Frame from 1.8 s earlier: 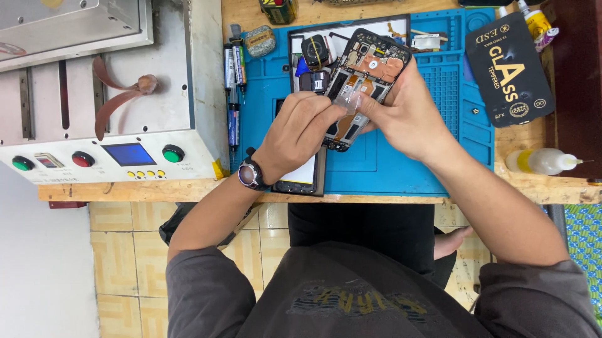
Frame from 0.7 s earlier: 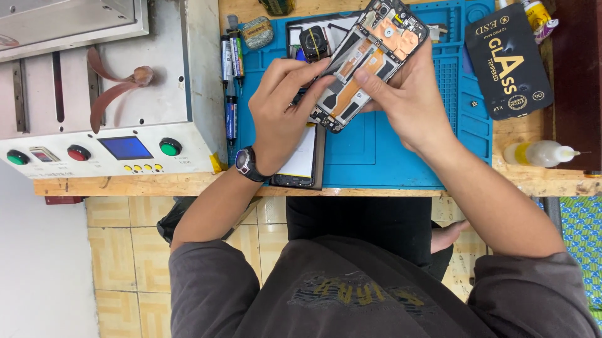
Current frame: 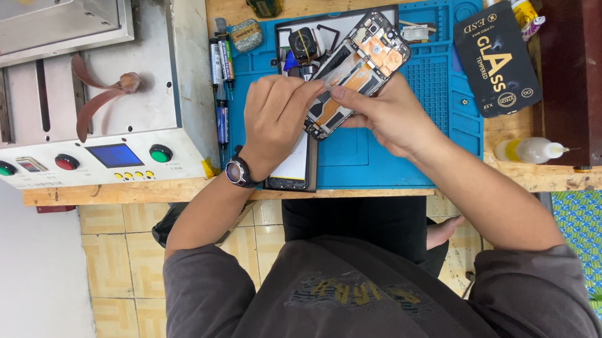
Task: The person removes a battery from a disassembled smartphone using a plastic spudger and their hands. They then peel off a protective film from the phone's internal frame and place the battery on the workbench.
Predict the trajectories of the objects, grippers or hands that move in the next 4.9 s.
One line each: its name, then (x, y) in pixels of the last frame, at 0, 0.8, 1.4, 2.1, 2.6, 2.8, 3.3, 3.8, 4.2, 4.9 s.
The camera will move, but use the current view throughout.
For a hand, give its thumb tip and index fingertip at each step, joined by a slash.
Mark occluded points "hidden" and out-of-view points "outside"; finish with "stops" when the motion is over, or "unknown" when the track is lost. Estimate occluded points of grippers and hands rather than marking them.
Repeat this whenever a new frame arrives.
left hand: (318, 82)/(322, 81) (324, 91)/(322, 82) (326, 85)/(322, 71) (322, 89)/(327, 87) (323, 102)/(329, 100) (325, 111)/(328, 105) (326, 114)/(330, 105) (329, 103)/(325, 86) (325, 94)/(323, 72) (313, 84)/(316, 70)
right hand: (332, 89)/(334, 75) (334, 91)/(335, 69) (330, 95)/(333, 77) (328, 98)/(332, 79) (329, 106)/(331, 83) (330, 107)/(331, 88) (332, 106)/(334, 83) (335, 94)/(339, 75) (336, 87)/(341, 68) (333, 94)/(342, 62)

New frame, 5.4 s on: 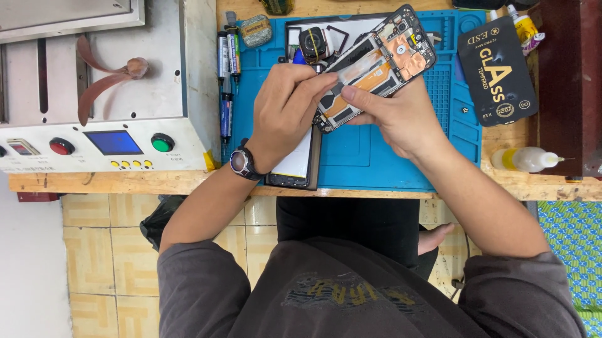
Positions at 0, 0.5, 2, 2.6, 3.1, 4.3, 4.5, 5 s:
disassembled smartphone frame: (369, 69) (371, 69) (370, 79) (372, 73) (370, 73) (376, 63) (378, 60) (373, 63)
left hand: (328, 82)/(330, 72) (334, 86)/(329, 69) (326, 94)/(335, 87) (327, 96)/(336, 88) (330, 90)/(333, 82) (330, 87)/(332, 79) (328, 81)/(330, 67) (323, 74)/(317, 58)
right hand: (343, 92)/(349, 61) (343, 89)/(356, 66) (344, 97)/(347, 74) (351, 93)/(350, 72) (347, 96)/(352, 67) (352, 82)/(370, 50) stops

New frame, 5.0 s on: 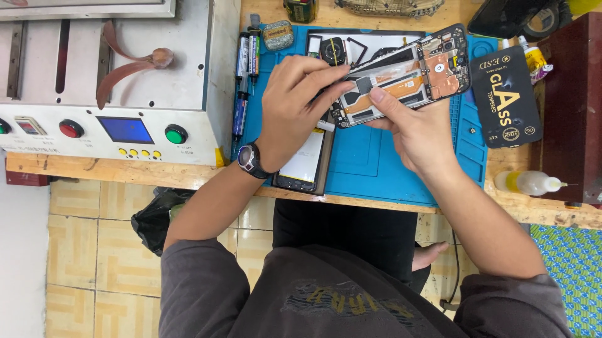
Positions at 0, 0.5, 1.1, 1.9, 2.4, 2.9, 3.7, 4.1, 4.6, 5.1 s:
disassembled smartphone frame: (396, 77) (409, 70) (402, 76) (406, 77) (404, 78) (394, 82) (392, 85) (395, 86) (400, 76) (400, 76)
left hand: (349, 83)/(346, 66) (360, 99)/(364, 93) (343, 79)/(346, 68) (349, 83)/(352, 73) (348, 80)/(346, 65) (351, 84)/(355, 74) (354, 91)/(358, 86) (352, 92)/(356, 87) (353, 87)/(359, 76) (353, 88)/(357, 77)
right hand: (373, 92)/(390, 62) (387, 80)/(395, 61) (380, 88)/(393, 59) (380, 90)/(392, 62) (377, 93)/(395, 65) (370, 97)/(384, 68) (369, 97)/(374, 73) (369, 96)/(376, 72) (376, 92)/(385, 69) (374, 94)/(386, 67)

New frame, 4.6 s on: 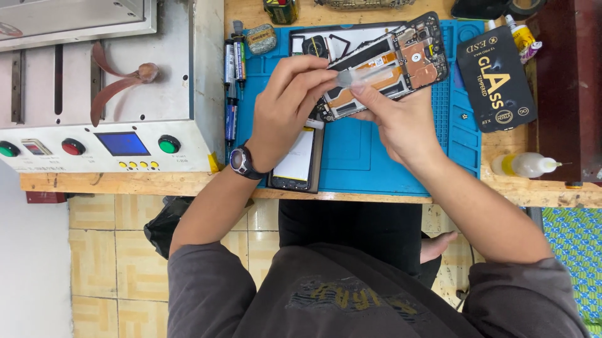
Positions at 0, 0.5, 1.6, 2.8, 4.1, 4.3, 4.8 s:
disassembled smartphone frame: (377, 69) (376, 69) (379, 75) (378, 76) (362, 77) (363, 75) (354, 85)
left hand: (329, 84)/(333, 73) (328, 85)/(330, 74) (330, 93)/(333, 84) (341, 102)/(337, 97) (330, 86)/(325, 68) (333, 86)/(331, 72) (334, 84)/(332, 79)
right hand: (354, 88)/(363, 63) (352, 89)/(363, 62) (355, 92)/(368, 65) (357, 92)/(367, 67) (344, 110)/(345, 83) (347, 105)/(347, 78) (339, 117)/(337, 97)

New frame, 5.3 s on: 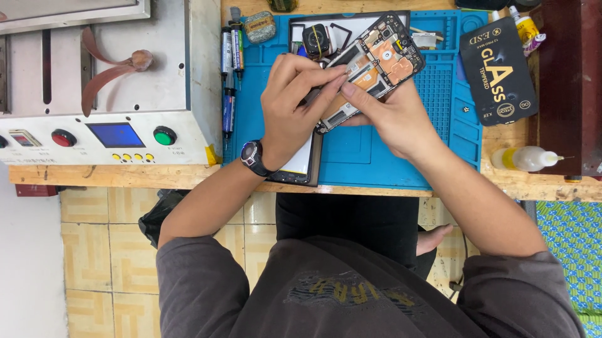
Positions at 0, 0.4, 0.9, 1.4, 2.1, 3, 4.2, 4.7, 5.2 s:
disassembled smartphone frame: (361, 73) (361, 75) (364, 65) (365, 68) (369, 57) (376, 60) (347, 87) stops
left hand: (341, 78)/(342, 67) (339, 83)/(343, 74) (347, 90)/(352, 78) (334, 81)/(338, 62) (350, 93)/(354, 86) (368, 121)/(359, 97) (335, 74)/(332, 67) stops
right hand: (344, 89)/(342, 72) (341, 89)/(345, 67) (350, 85)/(348, 61) (347, 101)/(349, 67) (359, 89)/(363, 54) (365, 81)/(361, 53) (341, 100)/(355, 50) (340, 102)/(353, 47) (339, 103)/(349, 52)

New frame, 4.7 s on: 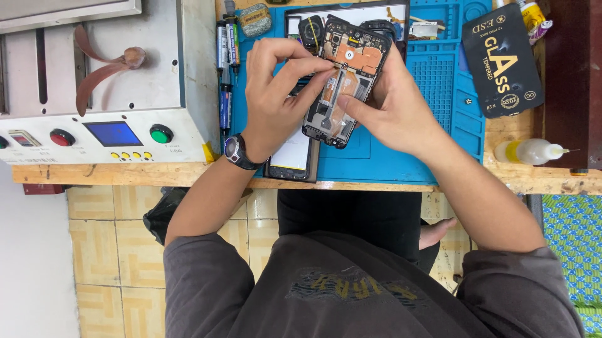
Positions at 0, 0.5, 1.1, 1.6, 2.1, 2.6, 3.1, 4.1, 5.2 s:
disassembled smartphone frame: (344, 84) (344, 85) (342, 88) (342, 89) (345, 85) (347, 85) (347, 86) (353, 79) (371, 58)
left hand: (331, 66)/(328, 62) (333, 67)/(330, 62) (330, 65)/(327, 61) (330, 67)/(328, 64) (329, 69)/(326, 66) (337, 77)/(340, 51) (337, 76)/(339, 55) (327, 84)/(330, 82) (334, 85)/(343, 68)
right hand: (338, 97)/(349, 40) (336, 99)/(346, 46) (335, 101)/(343, 46) (334, 102)/(344, 47) (337, 100)/(352, 46) (339, 99)/(353, 42) (338, 98)/(352, 43) (344, 88)/(365, 35) (358, 67)/(393, 13)

